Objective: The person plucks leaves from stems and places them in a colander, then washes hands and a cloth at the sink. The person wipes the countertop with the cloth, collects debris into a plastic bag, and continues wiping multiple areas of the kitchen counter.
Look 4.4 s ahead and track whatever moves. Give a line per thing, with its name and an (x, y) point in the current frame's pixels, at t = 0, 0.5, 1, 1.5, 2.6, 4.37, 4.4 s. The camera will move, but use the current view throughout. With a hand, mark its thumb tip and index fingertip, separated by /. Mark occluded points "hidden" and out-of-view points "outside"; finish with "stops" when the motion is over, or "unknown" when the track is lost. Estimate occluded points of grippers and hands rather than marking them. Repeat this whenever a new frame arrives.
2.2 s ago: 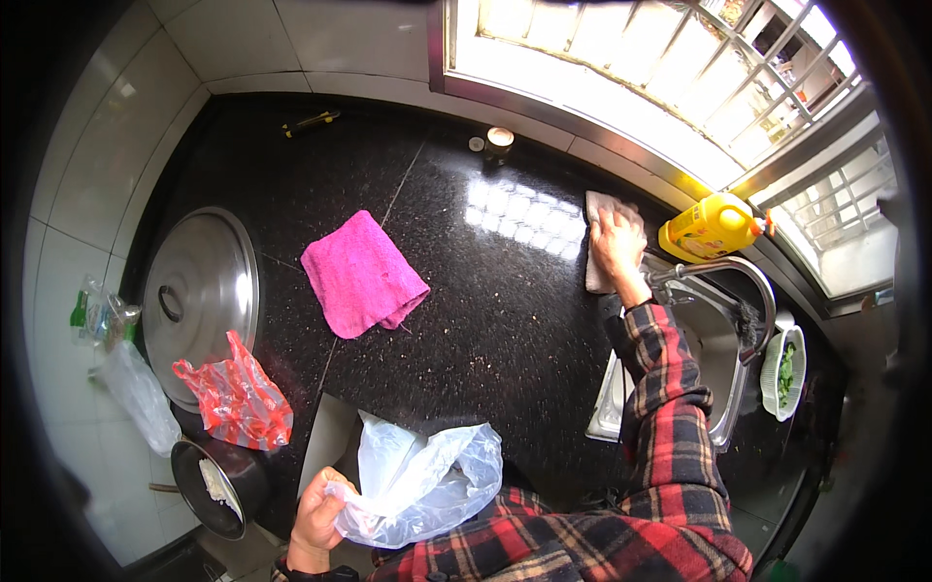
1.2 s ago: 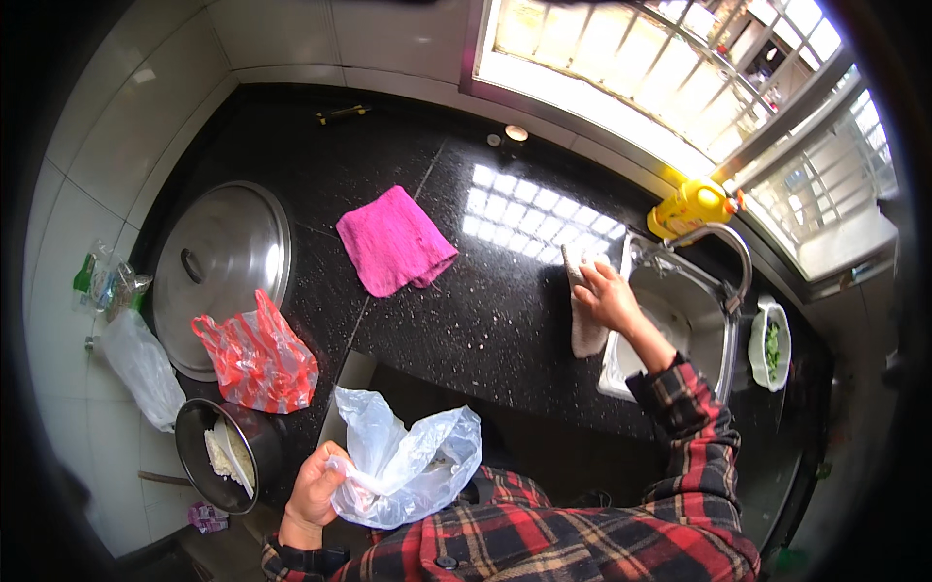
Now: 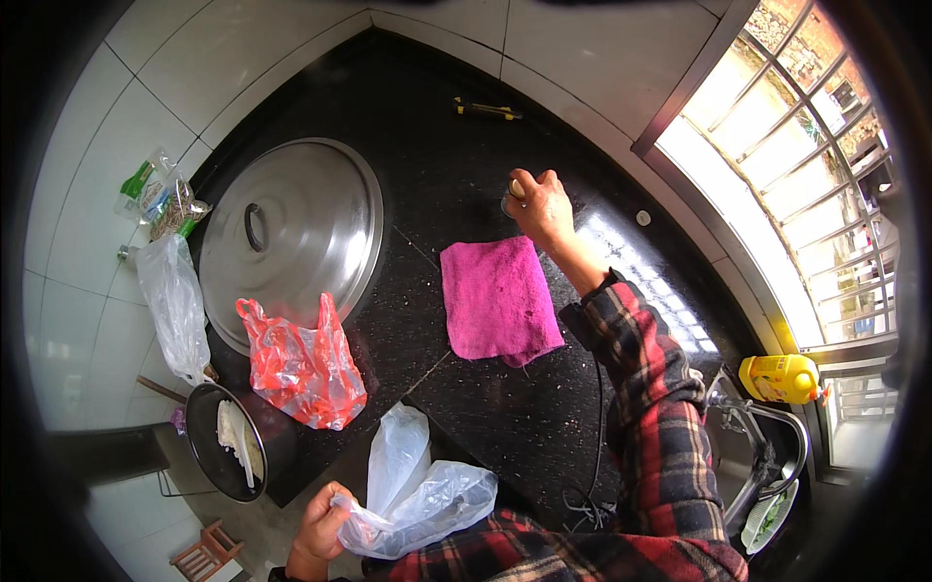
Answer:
beige wiping cloth: hidden hidden (633, 436) (664, 413) (627, 223) (603, 501) (604, 493)
translucent white plastic trash bag: (414, 495) (418, 489) (424, 488) (431, 490) (422, 489) (420, 543) (419, 546)
small white bottle cap: (644, 218) (612, 221) (579, 224) (538, 236) stops
left hand: (348, 505)/(346, 502) (350, 498)/(348, 495) (360, 495)/(357, 494) (369, 485)/(367, 485) (362, 506)/(368, 499) (364, 528)/(363, 520) (363, 531)/(361, 523)
right hand: (515, 198)/(515, 174) (595, 202)/(605, 186) (584, 232)/(588, 233) (634, 403)/(654, 369) (616, 239)/(616, 222) (622, 484)/(626, 462) (631, 476)/(638, 454)

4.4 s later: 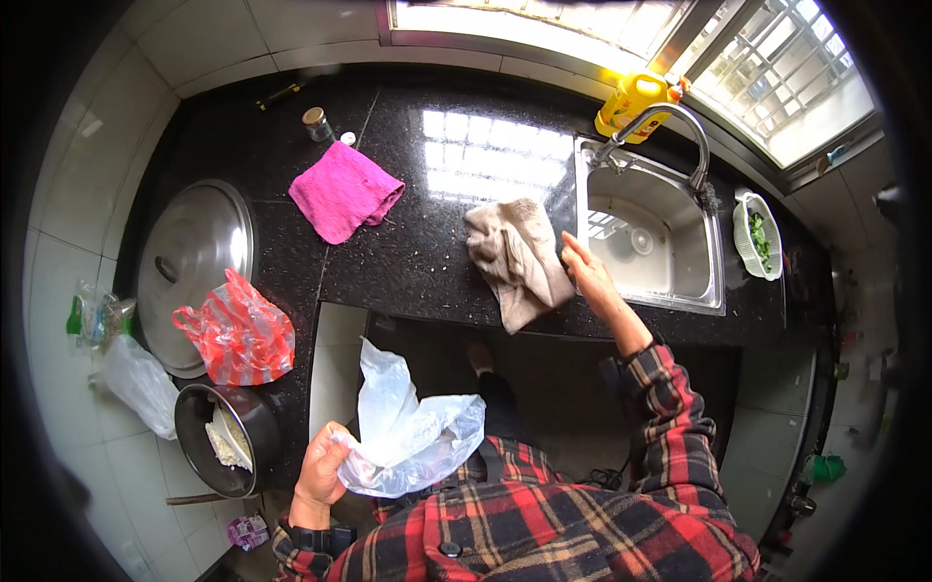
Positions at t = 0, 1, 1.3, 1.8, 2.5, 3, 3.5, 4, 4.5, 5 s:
beige wiping cloth: (517, 262) (717, 323) (739, 346) (779, 323) (772, 283) (744, 298) (753, 316) (749, 304) (764, 311) (764, 311)
translucent white plastic trash bag: (409, 434) (600, 416) (635, 404) (653, 385) (686, 387) (689, 387) (682, 384) (688, 383) stops
small clump of green leaf bits: hidden hidden hidden (727, 309) (727, 309) (746, 309) (765, 308) (765, 308) (755, 305) hidden
left hand: (344, 441)/(345, 439) (559, 418)/(540, 420) (607, 401)/(590, 402) (645, 404)/(639, 401) (680, 404)/(672, 403) (676, 391)/(675, 393) (666, 386)/(666, 386) (674, 384)/(675, 381) (675, 380)/(675, 374) (678, 378)/(679, 369)
right hand: (559, 257)/(555, 240) (688, 345)/(706, 323) (731, 348)/(737, 336) (776, 318)/(780, 319) (756, 291)/(764, 277) (721, 314)/(732, 290) (734, 328)/(749, 313) (737, 311)/(748, 294) (710, 308)/(715, 293) (683, 374)/(677, 373)

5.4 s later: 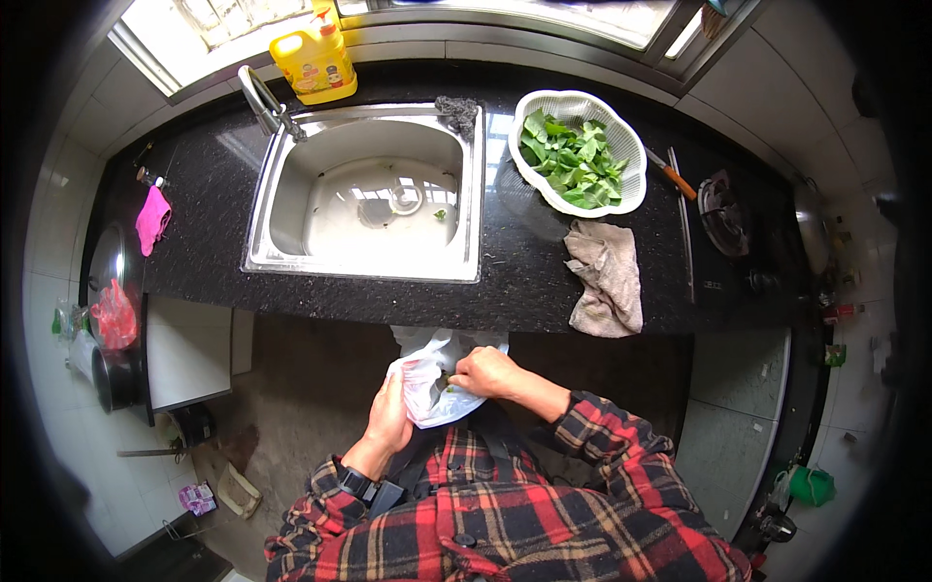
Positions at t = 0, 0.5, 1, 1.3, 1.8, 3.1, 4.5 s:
beige wiping cloth: (604, 276) (604, 276) (604, 276) (604, 276) (604, 276) (523, 204) (649, 495)
translucent white plastic trash bag: (444, 378) (440, 379) (389, 387) (330, 398) (294, 375) (379, 389) (601, 443)
white colander of green leaves: (578, 153) (576, 153) (312, 256) (207, 282) (192, 258) (192, 258) hidden
left hand: (398, 369)/(420, 359) (389, 383)/(410, 376) (336, 397)/(358, 391) (292, 400)/(315, 397) (279, 386)/(301, 385) (325, 391)/(350, 395) (604, 415)/(591, 422)
right hand: (454, 380)/(461, 372) (600, 200)/(586, 209) (381, 278)/(378, 277) (248, 294)/(252, 291) (338, 257)/(341, 223) (526, 243)/(515, 208) (637, 486)/(651, 470)

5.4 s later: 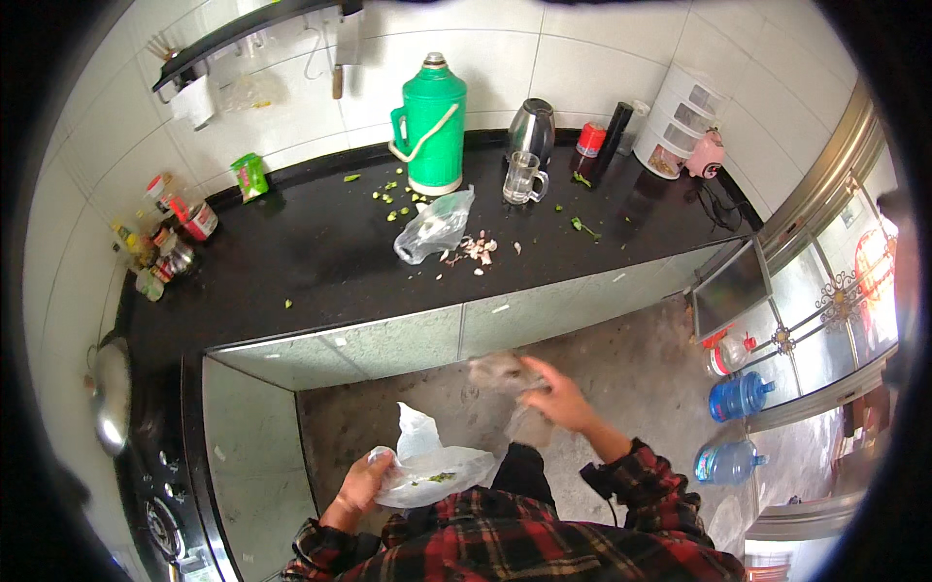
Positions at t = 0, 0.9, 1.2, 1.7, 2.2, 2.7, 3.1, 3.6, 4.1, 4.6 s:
beige wiping cloth: (513, 387) (565, 227) (574, 212) (635, 217) (680, 224) (580, 184) (559, 207) (545, 214) stops
translucent white plastic trash bag: (428, 466) (503, 356) (500, 353) (505, 356) (521, 352) (518, 358) (497, 367) (475, 384) (489, 376) (492, 362)
clear glass mug: (521, 178) (521, 178) (521, 178) (521, 178) (521, 178) (521, 178) (521, 178) (513, 180) (522, 176) (608, 182)
green leafy sprig: (581, 179) (581, 179) (581, 179) (581, 179) (581, 179) (566, 192) hidden hidden hidden hidden
green leaf scrap with stem: (582, 227) (528, 227) (502, 255) stops
left hand: (392, 457)/(398, 467) (458, 357)/(460, 368) (460, 350)/(461, 362) (462, 348)/(466, 360) (479, 346)/(484, 355) (484, 368)/(487, 377) (461, 380)/(466, 388) (444, 414)/(440, 412) (456, 395)/(462, 404) (460, 375)/(467, 385)
right hand: (527, 397)/(526, 359) (551, 265)/(551, 239) (580, 244)/(579, 216) (625, 240)/(630, 223) (669, 233)/(677, 222) (585, 208)/(572, 193) (550, 244)/(547, 217) (531, 197)/(529, 200) (537, 187)/(531, 200) (615, 189)/(613, 202)

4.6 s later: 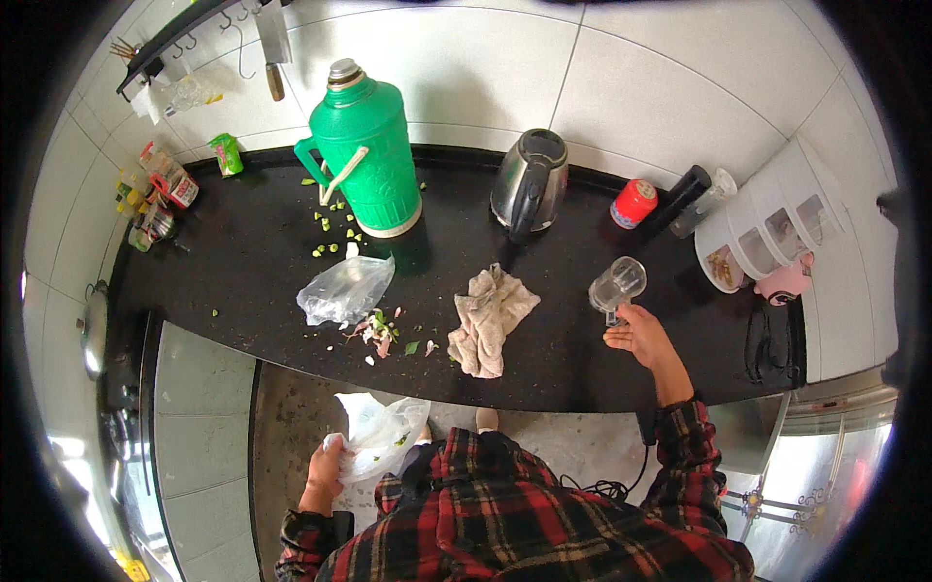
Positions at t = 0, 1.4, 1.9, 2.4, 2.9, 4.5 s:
beige wiping cloth: (489, 319) (489, 319) (489, 319) (489, 319) (484, 316) (357, 309)
translucent white plastic trash bag: (380, 435) (333, 432) (312, 424) (344, 426) (335, 424) (277, 423)
small clear plastic bag: (345, 290) (339, 295) (561, 275) (605, 225) stops
pile of garlic peels and vegetable scraps: (376, 332) (376, 332) (376, 332) (376, 332) (376, 332) (330, 298)
left hand: (338, 438)/(345, 446) (296, 435)/(306, 439) (282, 423)/(290, 425) (293, 427)/(299, 434) (294, 425)/(302, 432) (245, 428)/(254, 433)
right hand: (622, 302)/(615, 313) (382, 282)/(375, 266) (616, 267)/(613, 252) (646, 215)/(648, 187) (481, 323)/(512, 290) (380, 299)/(390, 275)

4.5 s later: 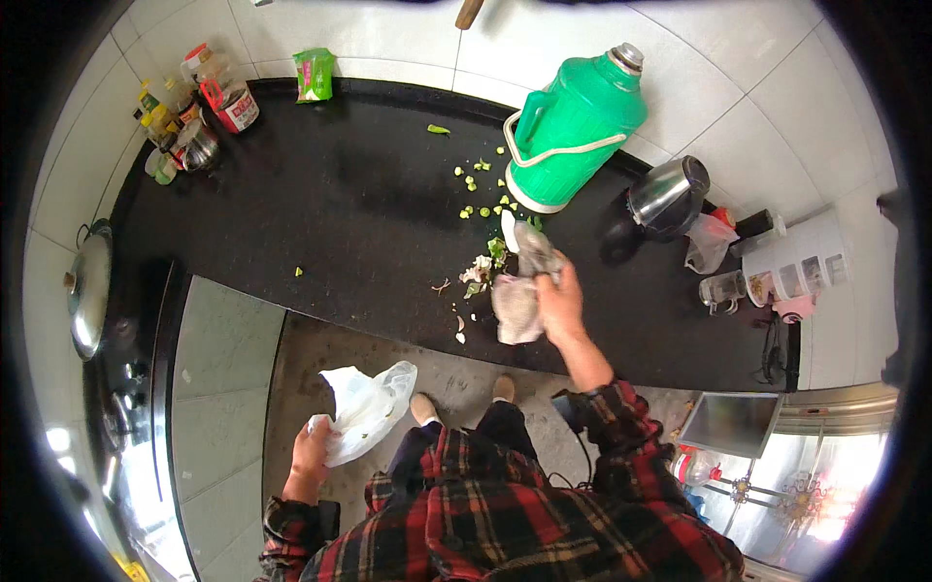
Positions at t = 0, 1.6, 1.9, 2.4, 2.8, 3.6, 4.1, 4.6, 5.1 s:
beige wiping cloth: (526, 285) (450, 230) (448, 221) (524, 153) (512, 156) (449, 198) (475, 212) (470, 148) (395, 208)
translucent white plastic trash bag: (367, 410) (352, 384) (351, 388) (346, 391) (335, 406) (344, 392) (341, 396) (333, 411) (336, 411)
pile of garlic peels and vegetable scraps: (485, 269) (436, 259) stops
chopped green vegetable bits: (479, 189) (479, 189) (479, 189) (479, 189) (464, 198) (426, 231) stops
left hand: (324, 419)/(332, 424) (311, 392)/(318, 395) (303, 392)/(310, 396) (303, 402)/(311, 406) (302, 429)/(309, 431) (302, 411)/(311, 414) (299, 415)/(307, 418) (300, 443)/(310, 445) (300, 443)/(311, 445)
right hand: (544, 276)/(549, 253) (523, 198)/(542, 175) (444, 238)/(440, 211) (535, 147)/(542, 125) (503, 151)/(508, 130) (480, 197)/(454, 177) (492, 210)/(484, 186) (464, 148)/(466, 126) (428, 194)/(397, 198)

